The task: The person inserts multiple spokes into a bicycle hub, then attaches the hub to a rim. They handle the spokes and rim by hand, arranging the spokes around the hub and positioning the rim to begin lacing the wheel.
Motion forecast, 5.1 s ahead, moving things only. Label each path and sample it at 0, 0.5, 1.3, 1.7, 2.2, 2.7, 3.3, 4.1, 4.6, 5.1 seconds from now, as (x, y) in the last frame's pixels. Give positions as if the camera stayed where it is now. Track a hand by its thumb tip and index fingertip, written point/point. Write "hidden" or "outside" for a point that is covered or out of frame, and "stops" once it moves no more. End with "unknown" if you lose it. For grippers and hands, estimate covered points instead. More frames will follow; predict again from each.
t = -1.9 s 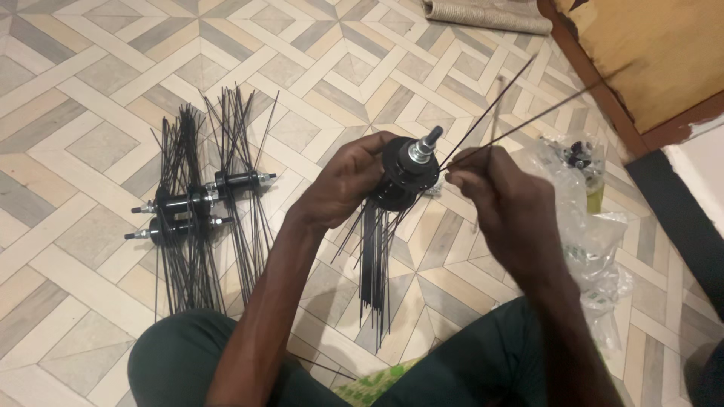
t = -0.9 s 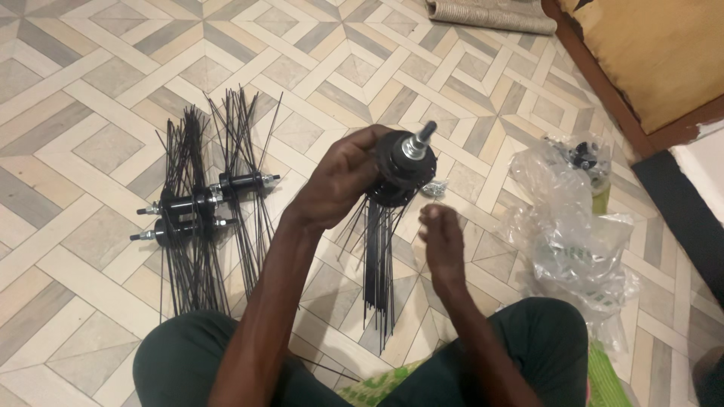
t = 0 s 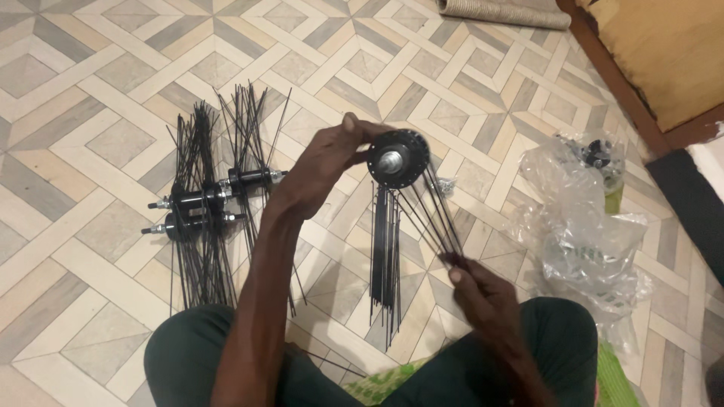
black bicycle hub: (396, 158) (371, 142) (343, 119) (345, 130) (355, 139) (357, 138) (365, 144) (390, 160) (403, 167) (408, 170)
bunch of black spokes: hidden hidden (418, 263) (499, 248) (472, 272) (478, 281) (492, 279) (556, 199) (578, 153) (549, 152)
left hand: (356, 116)/(393, 138) (380, 173)/(379, 129) (335, 138)/(343, 102) (349, 155)/(346, 102) (351, 156)/(357, 122) (356, 159)/(357, 120) (366, 161)/(369, 124) (388, 177)/(399, 144) (402, 184)/(412, 151) (405, 188)/(416, 156)
right hand: (455, 274)/(444, 260) (437, 251)/(451, 232) (412, 241)/(411, 241) (482, 253)/(483, 239) (472, 255)/(470, 247) (487, 263)/(489, 254) (492, 267)/(489, 257) (527, 204)/(520, 188) (525, 154)/(538, 137) (515, 160)/(511, 151)

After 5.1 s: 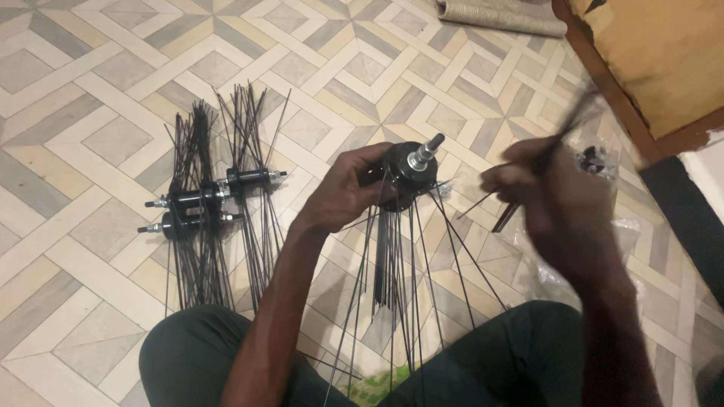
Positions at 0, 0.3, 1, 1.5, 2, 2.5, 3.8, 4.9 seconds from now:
black bicycle hub: (407, 173) (407, 175) (411, 183) (409, 180) (405, 174) (411, 183) (416, 180) (414, 192)
bunch of black spokes: (546, 158) (601, 146) (601, 142) (622, 142) (601, 141) (600, 150) (587, 174) (564, 143)
left hand: (404, 191)/(415, 159) (399, 195)/(414, 166) (409, 202)/(422, 173) (409, 200)/(415, 165) (407, 197)/(409, 159) (409, 206)/(412, 174) (409, 205)/(414, 170) (406, 214)/(415, 181)
right hand: (513, 165)/(509, 156) (589, 132)/(585, 115) (559, 139)/(554, 121) (567, 143)/(556, 130) (563, 149)/(571, 138) (578, 148)/(583, 147) (559, 169)/(559, 166) (527, 175)/(525, 176)

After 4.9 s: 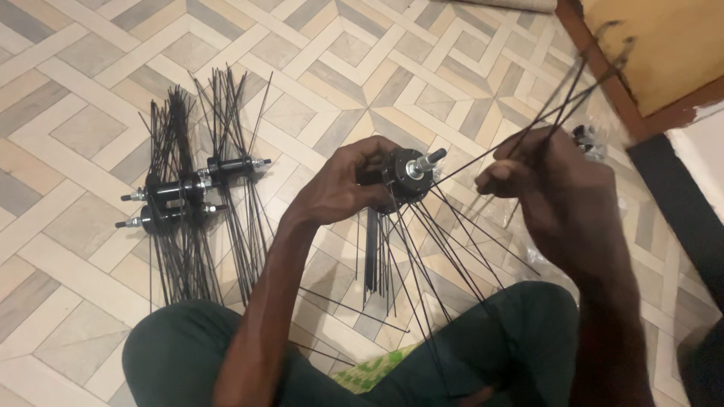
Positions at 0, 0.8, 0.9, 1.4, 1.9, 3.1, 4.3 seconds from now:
black bicycle hub: (403, 176) (404, 176) (401, 170) (381, 136) (394, 142) (398, 142) (360, 118)
bunch of black spokes: (554, 122) (513, 143) (498, 148) (601, 170) (553, 139) (530, 130) hidden
left hand: (395, 199)/(403, 166) (400, 197)/(405, 164) (396, 194)/(398, 157) (388, 156)/(376, 124) (391, 160)/(384, 131) (399, 162)/(384, 132) (364, 136)/(340, 110)
right hand: (517, 156)/(515, 157) (489, 165)/(487, 157) (490, 175)/(488, 169) (645, 155)/(632, 143) (526, 132)/(536, 125) (467, 134)/(478, 126) (384, 291)/(376, 278)

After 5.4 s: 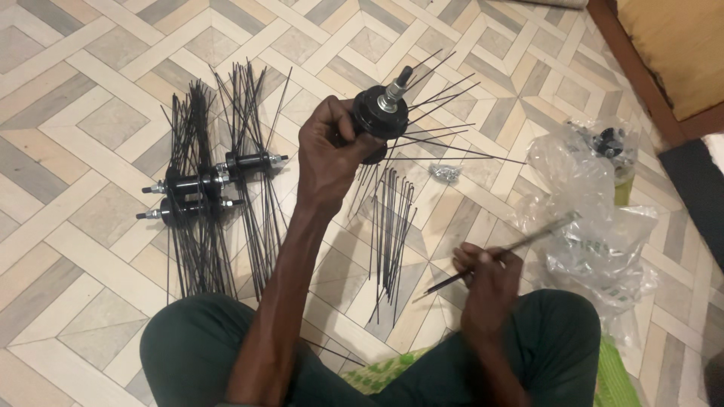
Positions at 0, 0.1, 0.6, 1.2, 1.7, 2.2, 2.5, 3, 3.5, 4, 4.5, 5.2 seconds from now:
black bicycle hub: (379, 118) (381, 120) (389, 126) (401, 143) (409, 149) (412, 153) (411, 153) (412, 153) (413, 153) (416, 153) (418, 157) (423, 161)
bunch of black spokes: (498, 256) (509, 272) (432, 274) (619, 169) (551, 174) (490, 177) (590, 168) (600, 177) (546, 181) (616, 169) (604, 165) (587, 157)
left hand: (380, 138)/(345, 134) (381, 138)/(346, 135) (381, 145)/(352, 139) (394, 151)/(367, 144) (401, 163)/(374, 150) (406, 165)/(379, 153) (405, 165)/(376, 149) (407, 167)/(377, 150) (410, 167)/(380, 152) (403, 172)/(378, 150) (405, 176)/(381, 154) (410, 180)/(388, 161)
right hand: (487, 255)/(489, 251) (486, 269)/(495, 263) (421, 289)/(417, 282) (682, 163)/(624, 159) (525, 162)/(546, 161) (481, 190)/(487, 181) (597, 154)/(610, 129) (625, 171)/(618, 154) (501, 179)/(515, 173) (623, 147)/(625, 132) (596, 149)/(595, 138) (570, 148)/(562, 136)

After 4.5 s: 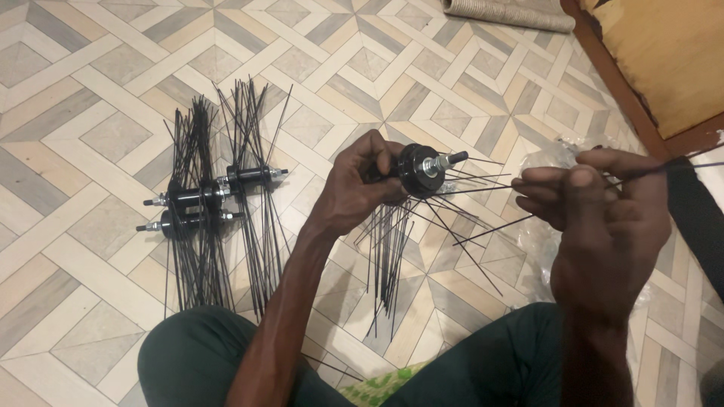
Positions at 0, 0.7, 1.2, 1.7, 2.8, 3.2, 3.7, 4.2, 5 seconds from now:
black bicycle hub: (415, 172) (420, 176) (419, 174) (422, 179) (432, 197) (438, 187) (456, 220) (436, 204) (432, 203)
bunch of black spokes: (594, 181) (577, 173) (587, 187) (587, 183) hidden hidden hidden hidden hidden
left hand: (403, 191)/(380, 169) (407, 195)/(386, 175) (407, 194)/(387, 174) (410, 196)/(391, 176) (418, 209)/(417, 185) (430, 198)/(417, 178) (439, 225)/(444, 209) (419, 205)/(421, 187) (415, 208)/(416, 186)
right hand: (585, 166)/(584, 155) (561, 165)/(554, 154) (627, 158)/(643, 148) (596, 160)/(612, 158) (544, 149)/(489, 139) (463, 222)/(464, 208) (546, 161)/(463, 160) (430, 215)/(415, 216) (427, 228)/(364, 261)

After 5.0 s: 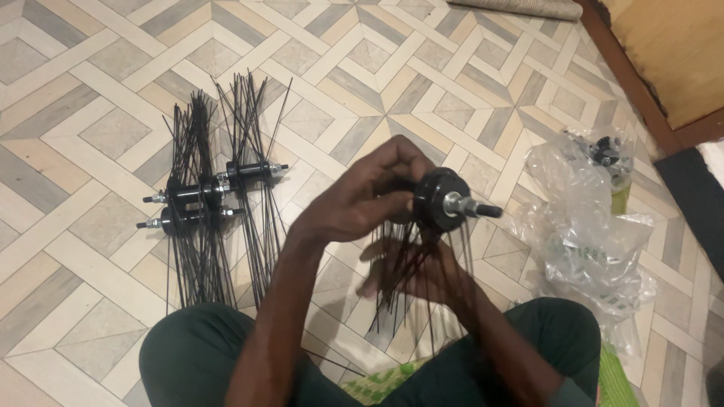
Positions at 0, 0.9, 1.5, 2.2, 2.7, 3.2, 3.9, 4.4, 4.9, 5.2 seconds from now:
black bicycle hub: (433, 198) (548, 309) (410, 231) (389, 197) (384, 198) (383, 212) (390, 218) stops
bunch of black spokes: hidden hidden hidden (447, 236) (444, 270) (616, 196) (609, 182) (552, 164) (560, 179) (498, 175)
left hand: (416, 203)/(418, 181) (538, 267)/(506, 216) (393, 157)/(400, 153) (332, 133)/(349, 137) (329, 128)/(346, 136) (343, 126)/(359, 136) (359, 134)/(368, 141) (358, 134)/(371, 141) (352, 129)/(370, 144) (349, 129)/(367, 144)
right hand: (429, 223)/(365, 257) (545, 143)/(541, 136) (397, 229)/(403, 217) (448, 225)/(442, 227) (432, 266)/(423, 260) (586, 186)/(569, 180) (596, 169)/(599, 156) (512, 178)/(510, 171) (519, 177)/(528, 163) (485, 208)/(477, 188)

